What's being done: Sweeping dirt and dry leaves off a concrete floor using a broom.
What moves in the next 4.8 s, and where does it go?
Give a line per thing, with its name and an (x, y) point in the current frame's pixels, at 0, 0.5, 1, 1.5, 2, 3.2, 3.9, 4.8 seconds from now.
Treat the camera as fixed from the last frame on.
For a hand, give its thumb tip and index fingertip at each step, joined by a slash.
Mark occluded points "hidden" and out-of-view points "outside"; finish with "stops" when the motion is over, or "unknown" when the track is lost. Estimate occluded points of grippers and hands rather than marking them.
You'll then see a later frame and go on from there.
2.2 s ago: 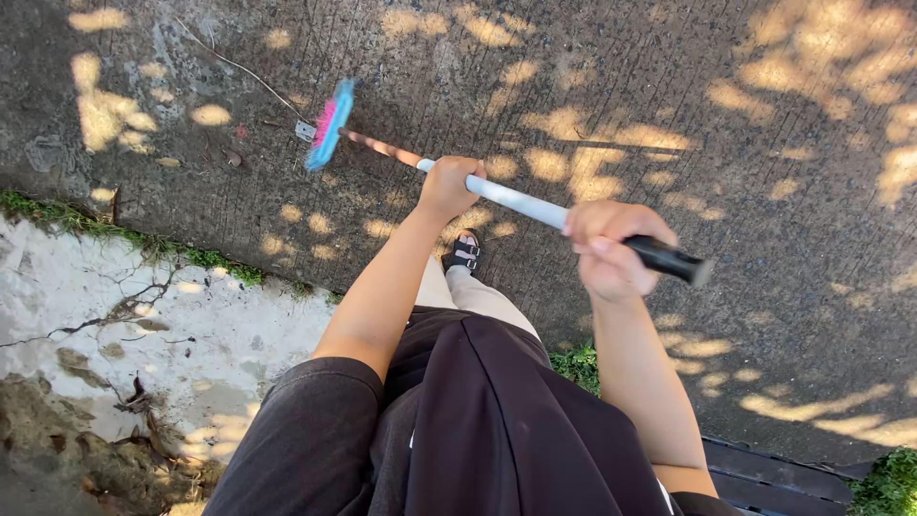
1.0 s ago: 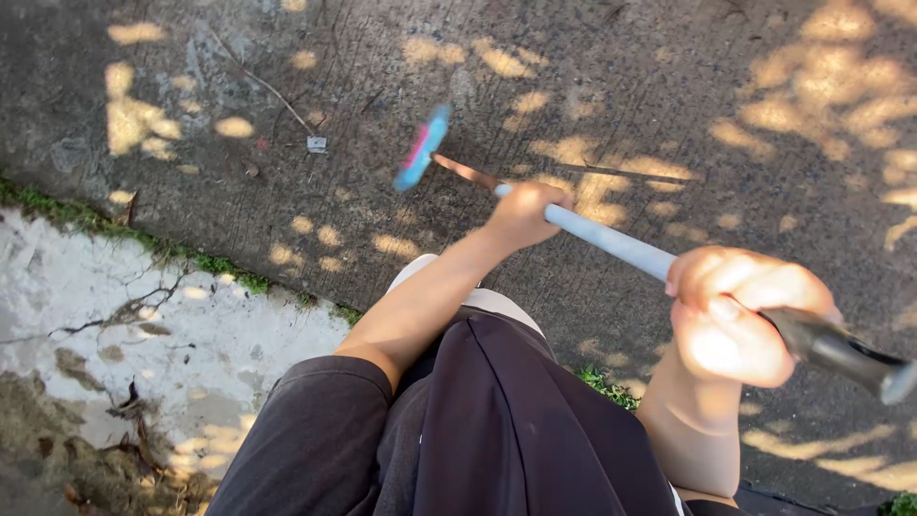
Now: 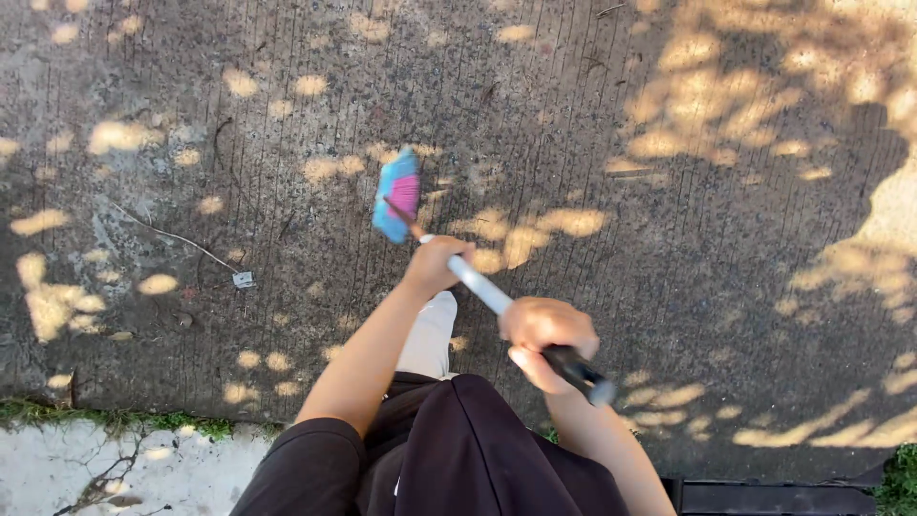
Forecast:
blue and pink broom with white handle: (453, 262) (580, 228) (556, 129) (663, 53) outside outside outside outside
left hand: (473, 259)/(463, 267) (592, 238)/(581, 252) (569, 159)/(556, 161) (641, 121)/(645, 125) (622, 62)/(627, 64) (618, 17)/(626, 18) outside outside
right hand: (502, 344)/(523, 356) (739, 333)/(763, 352) (662, 164)/(683, 184) outside outside outside outside outside

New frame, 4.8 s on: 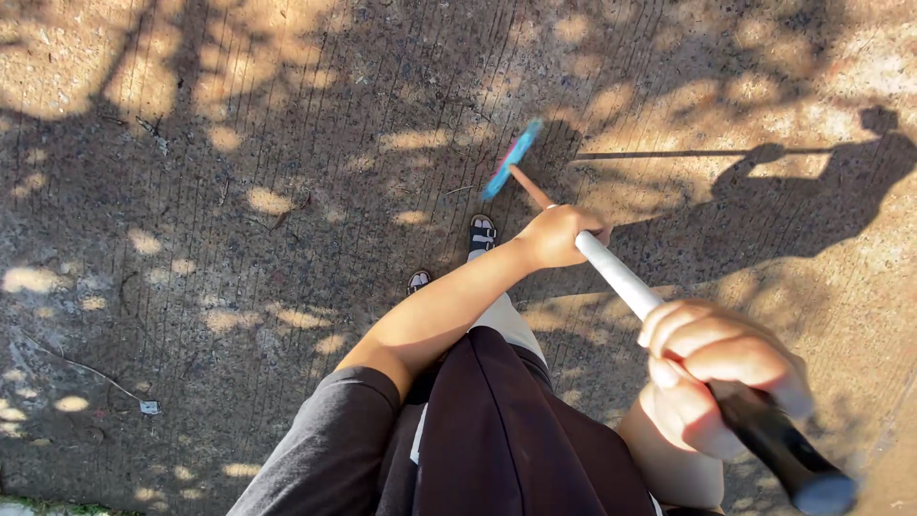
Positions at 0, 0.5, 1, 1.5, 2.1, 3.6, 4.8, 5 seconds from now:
blue and pink broom with white handle: (582, 239) (492, 147) (614, 122) (455, 144) (444, 131) (108, 152) outside outside
left hand: (592, 246)/(598, 248) (496, 170)/(505, 168) (630, 147)/(619, 155) (474, 143)/(470, 160) (479, 130)/(472, 133) (195, 140)/(198, 149) outside outside
right hand: (664, 371)/(688, 376) (655, 165)/(667, 167) (722, 151)/(748, 158) (639, 108)/(655, 110) (535, 126)/(560, 122) (14, 27)/(42, 12) outside outside

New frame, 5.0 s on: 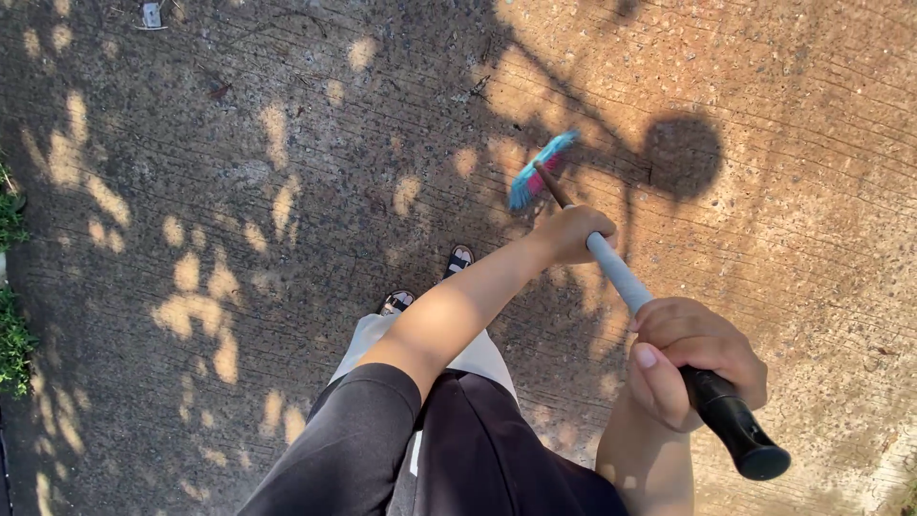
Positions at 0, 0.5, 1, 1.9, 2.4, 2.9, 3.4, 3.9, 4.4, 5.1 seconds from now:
blue and pink broom with white handle: (592, 239) (495, 171) (591, 199) outside outside outside outside outside outside outside
left hand: (598, 248)/(594, 253) (503, 171)/(490, 182) (620, 209)/(589, 212) outside outside outside outside outside (314, 40)/(329, 55) outside
right hand: (644, 350)/(663, 362) (629, 281)/(638, 291) (551, 237)/(580, 267) outside outside outside outside outside outside outside

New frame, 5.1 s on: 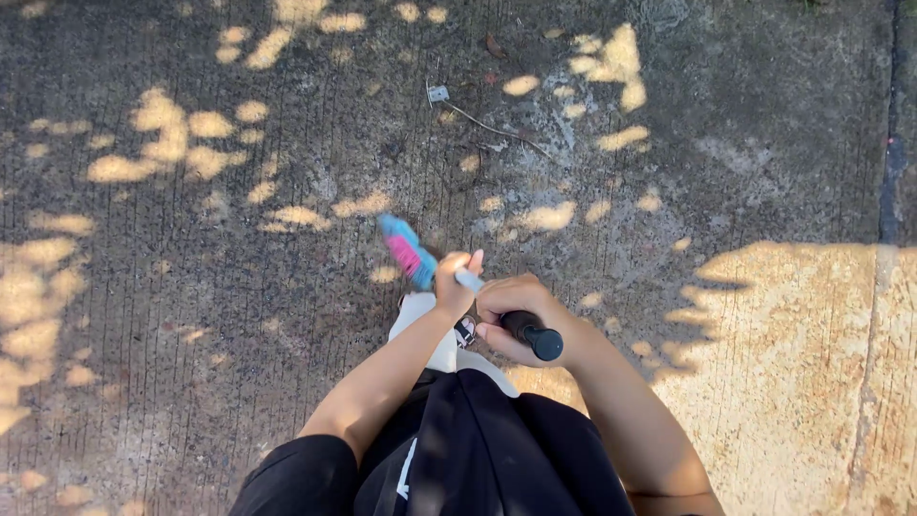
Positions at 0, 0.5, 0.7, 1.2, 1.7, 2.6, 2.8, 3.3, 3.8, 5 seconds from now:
blue and pink broom with white handle: (463, 277) (515, 160) (467, 158) (367, 190) (449, 104) (489, 33) outside outside outside outside
long thin twig: (500, 132) outside (511, 39) (511, 39) (511, 39) (511, 39) outside outside stops
small white wrapper: (437, 93) (437, 93) (437, 93) (437, 93) (437, 93) (437, 93) (475, 36) (494, 22) stops
left hand: (479, 255)/(474, 278) (547, 181)/(518, 198) (498, 177)/(480, 203) (399, 201)/(398, 205) (488, 115)/(475, 140) (513, 68)/(514, 77) (574, 23)/(564, 49) (557, 37)/(545, 56) (575, 27)/(566, 49) outside
right hand: (472, 325)/(511, 336) (511, 240)/(548, 257) (534, 167)/(566, 194) (385, 159)/(416, 174) (418, 162)/(443, 165) outside/(559, 2) (545, 13)/(566, 13) outside outside outside

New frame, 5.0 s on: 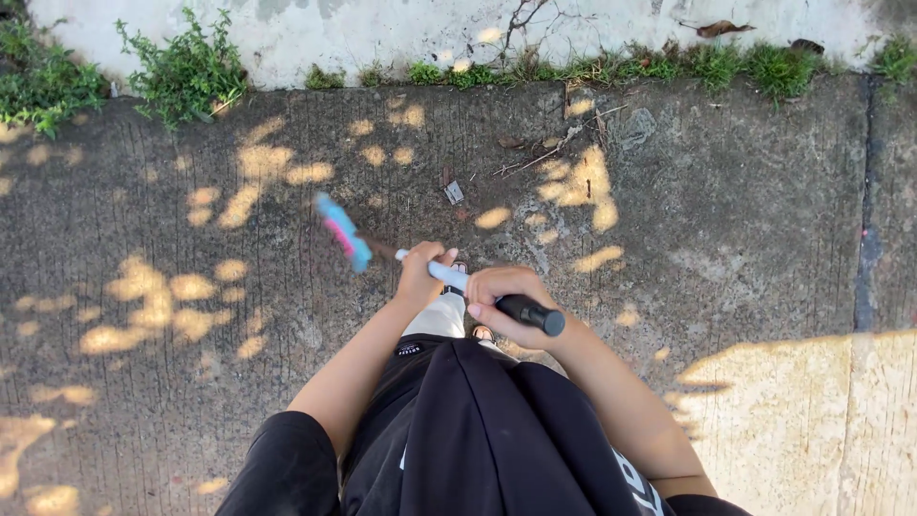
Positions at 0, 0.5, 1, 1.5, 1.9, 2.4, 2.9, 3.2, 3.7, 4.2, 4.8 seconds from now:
blue and pink broom with white handle: (431, 268) (521, 213) (466, 222) (540, 174) (648, 106) (732, 118) (769, 116) (792, 97) (802, 45) (775, 54) (758, 73)
long thin twig: (559, 145) (651, 77) (654, 86) stops
small white wrapper: (454, 192) (577, 128) (674, 67) stops
left hand: (453, 252)/(439, 268) (549, 210)/(527, 224) (479, 230)/(467, 230) (544, 176)/(545, 179) (648, 123)/(630, 135) (671, 176)/(664, 175) (716, 173)/(715, 167) (737, 158)/(735, 147) (760, 104)/(758, 109) (731, 109)/(728, 113) (695, 92)/(691, 97)
right hand: (461, 303)/(495, 322) (468, 304)/(491, 307) (520, 246)/(544, 270) (584, 185)/(619, 203) (624, 156)/(644, 155) (883, 43)/(872, 59) outside/(904, 89) outside outside outside outside/(819, 18)

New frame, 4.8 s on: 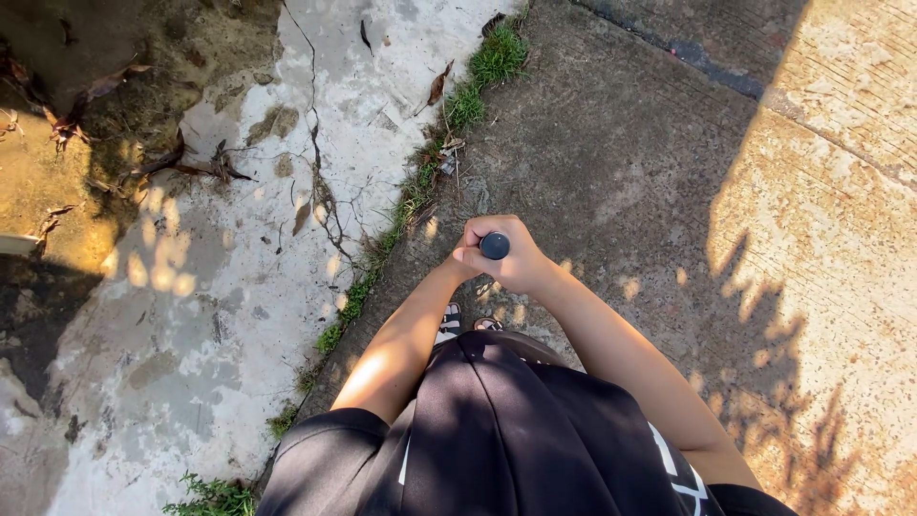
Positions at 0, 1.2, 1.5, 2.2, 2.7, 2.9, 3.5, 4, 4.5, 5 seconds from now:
blue and pink broom with white handle: (491, 249) (502, 254) (498, 251) (498, 220) (488, 191) (501, 213) (464, 148) (494, 147) (530, 88) (538, 126)
long thin twig: (453, 149) (453, 149) (453, 149) (453, 149) (432, 75) (420, 76) (414, 48) (443, 42) stops
curled brown dry leaf: (437, 86) (437, 86) (437, 86) (437, 86) (437, 86) (437, 86) (433, 58) (443, 56) stops
left hand: (476, 259)/(478, 256) (479, 241)/(477, 243) (476, 233)/(475, 236) (499, 220)/(497, 226) (509, 197)/(494, 208) (530, 233)/(511, 234) (481, 156)/(470, 170) (514, 171)/(507, 174) (539, 113)/(527, 127) (522, 135)/(510, 150)
right hand: (458, 249)/(480, 259) (467, 251)/(490, 261) (470, 253)/(492, 263) (469, 196)/(489, 213) (487, 191)/(513, 213) (488, 189)/(518, 210) (493, 174)/(512, 196) (492, 133)/(518, 148) (552, 30)/(570, 52) (534, 92)/(556, 108)

